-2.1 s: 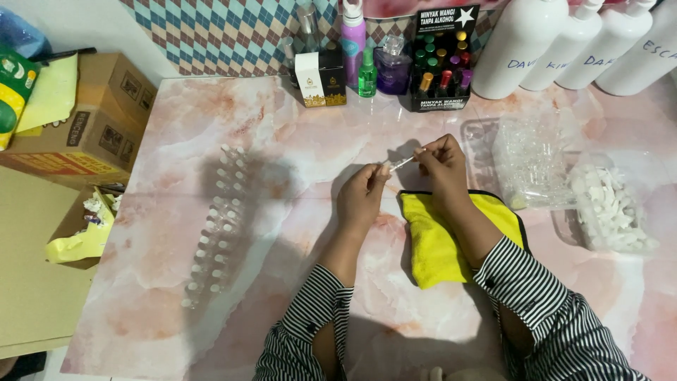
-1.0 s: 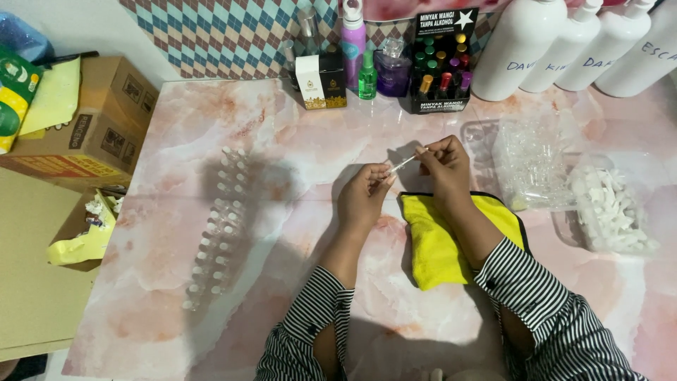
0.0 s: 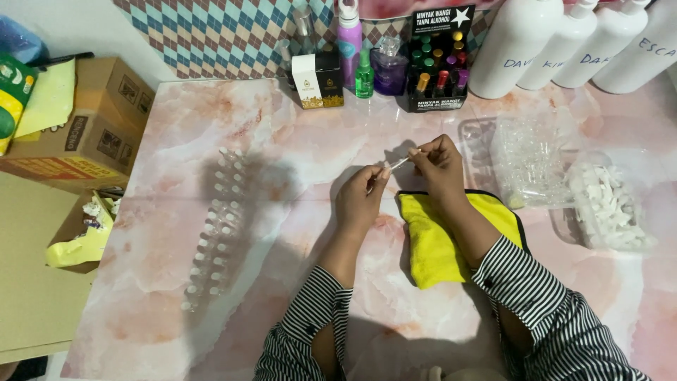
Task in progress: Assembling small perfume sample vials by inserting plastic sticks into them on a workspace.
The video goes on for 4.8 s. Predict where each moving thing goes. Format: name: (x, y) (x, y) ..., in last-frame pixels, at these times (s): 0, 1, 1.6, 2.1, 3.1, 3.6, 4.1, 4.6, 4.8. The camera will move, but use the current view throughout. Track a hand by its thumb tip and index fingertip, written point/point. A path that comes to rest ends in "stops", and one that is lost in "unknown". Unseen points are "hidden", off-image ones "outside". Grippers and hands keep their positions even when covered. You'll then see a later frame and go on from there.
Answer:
left hand: (388, 171)/(389, 176) (389, 173)/(387, 171) (380, 165)/(386, 179) (376, 167)/(385, 178) (384, 160)/(377, 158) (389, 168)/(381, 163) stops
right hand: (411, 149)/(422, 151) (419, 146)/(429, 151) (417, 144)/(427, 149) (417, 145)/(428, 148) (402, 153)/(412, 152) (401, 154)/(408, 145) (400, 163)/(403, 144) stops

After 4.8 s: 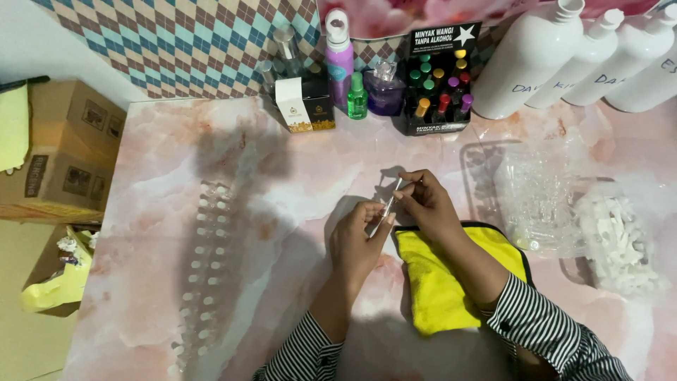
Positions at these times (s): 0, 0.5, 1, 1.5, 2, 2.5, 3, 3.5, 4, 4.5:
thin white plastic stick: (392, 197) (395, 197) (400, 195) (400, 198) (400, 205) (406, 195) (398, 205) (407, 201) (401, 202) (396, 207)
left hand: (392, 219)/(380, 210) (391, 219)/(382, 209) (383, 211)/(385, 212) (387, 220)/(383, 210) (399, 229)/(388, 212) (393, 220)/(387, 210) (399, 227)/(386, 211) (400, 225)/(388, 213) (392, 215)/(390, 216) (378, 209)/(387, 214)
right hand: (397, 196)/(400, 177) (399, 192)/(406, 179) (403, 190)/(415, 185) (405, 187)/(417, 187) (399, 194)/(411, 188) (412, 182)/(423, 178) (396, 197)/(410, 189) (410, 183)/(425, 182) (399, 189)/(414, 187) (396, 194)/(410, 193)

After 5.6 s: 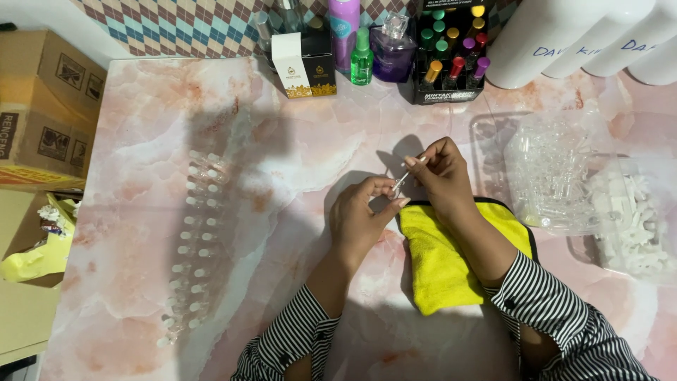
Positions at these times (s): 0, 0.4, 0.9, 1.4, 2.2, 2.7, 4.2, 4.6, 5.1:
left hand: (405, 203)/(393, 186) (402, 204)/(392, 186) (400, 201)/(393, 183) (381, 182)/(390, 179) (402, 201)/(391, 184) (388, 188)/(387, 176) (391, 188)/(390, 180) (390, 185)/(393, 183) (399, 191)/(392, 183)
right hand: (407, 157)/(425, 159) (406, 159)/(418, 165) (407, 158)/(417, 164) (406, 159)/(418, 165) (408, 157)/(414, 160) (406, 161)/(418, 158) (410, 157)/(418, 156) (423, 151)/(433, 150) (408, 158)/(424, 155)

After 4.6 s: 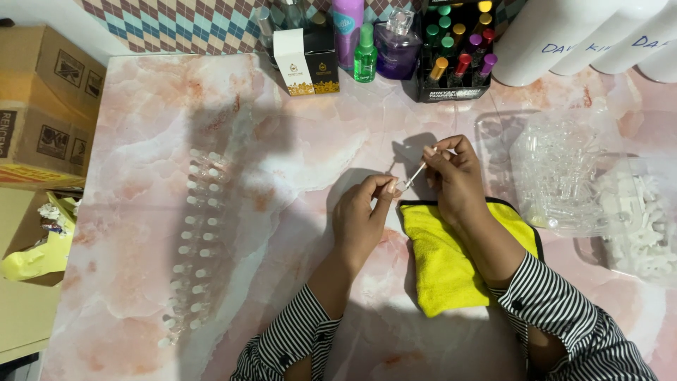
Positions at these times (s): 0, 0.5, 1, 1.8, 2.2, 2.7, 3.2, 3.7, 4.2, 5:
small clear glass vial: (394, 189) (390, 195) (389, 200) (393, 188) (386, 201) (392, 188) (397, 193) (388, 192) (387, 187) (378, 185)
thin white plastic stick: (418, 173) (410, 172) (409, 173) (418, 169) (406, 178) (409, 174) (412, 179) (406, 176) (404, 178) (401, 172)
left hand: (394, 184)/(397, 183) (403, 191)/(396, 183) (407, 199)/(396, 183) (395, 184)/(394, 180) (406, 197)/(393, 182) (396, 186)/(394, 181) (407, 198)/(399, 184) (406, 191)/(399, 188) (394, 183)/(398, 193) (375, 187)/(385, 159)
right hand: (428, 150)/(437, 149) (413, 157)/(428, 154) (413, 157)/(426, 157) (430, 144)/(441, 148) (407, 158)/(423, 159) (408, 159)/(424, 160) (409, 159)/(422, 161) (410, 160)/(424, 161) (395, 175)/(410, 171) (415, 158)/(427, 162)

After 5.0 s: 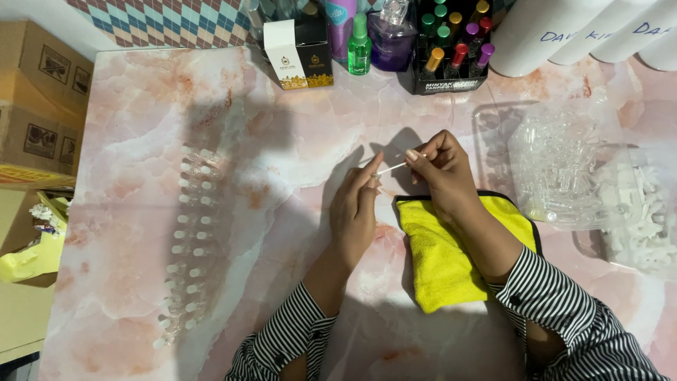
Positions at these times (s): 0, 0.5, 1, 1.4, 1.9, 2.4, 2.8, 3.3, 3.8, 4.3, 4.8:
small clear glass vial: (372, 180) (381, 183) (385, 183) (382, 180) (382, 194) (385, 188) (384, 183) stops
left hand: (369, 182)/(379, 154) (393, 185)/(370, 152) (396, 187)/(367, 152) (382, 176)/(385, 163) (404, 193)/(387, 171) (396, 183)/(391, 172) (381, 177)/(389, 173) stops
right hand: (411, 151)/(423, 156) (416, 147)/(434, 149) (401, 163)/(422, 161) (404, 160)/(419, 162) (403, 158)/(417, 157) (406, 152)/(416, 156) (411, 153)/(426, 152) (413, 152)/(430, 150) (406, 158)/(422, 159) (404, 155)/(416, 160) (412, 149)/(423, 155)

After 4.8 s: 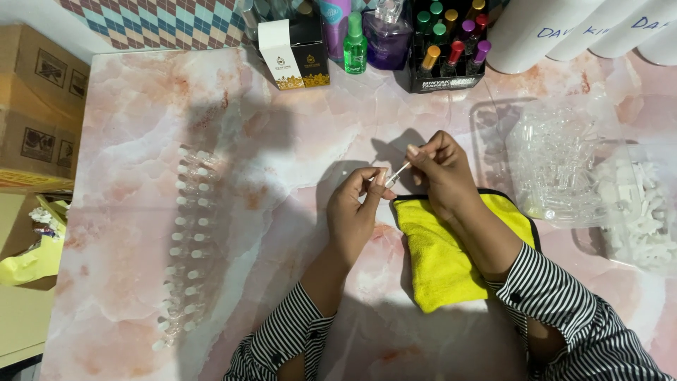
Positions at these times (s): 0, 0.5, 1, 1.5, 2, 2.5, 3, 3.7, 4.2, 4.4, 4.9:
left hand: (383, 177)/(388, 173) (383, 176)/(388, 172) (382, 177)/(389, 173) (384, 179)/(389, 174) (383, 179)/(388, 175) (385, 179)/(389, 176) (388, 180)/(391, 177) (390, 180)/(392, 176) (399, 188)/(390, 176) stops

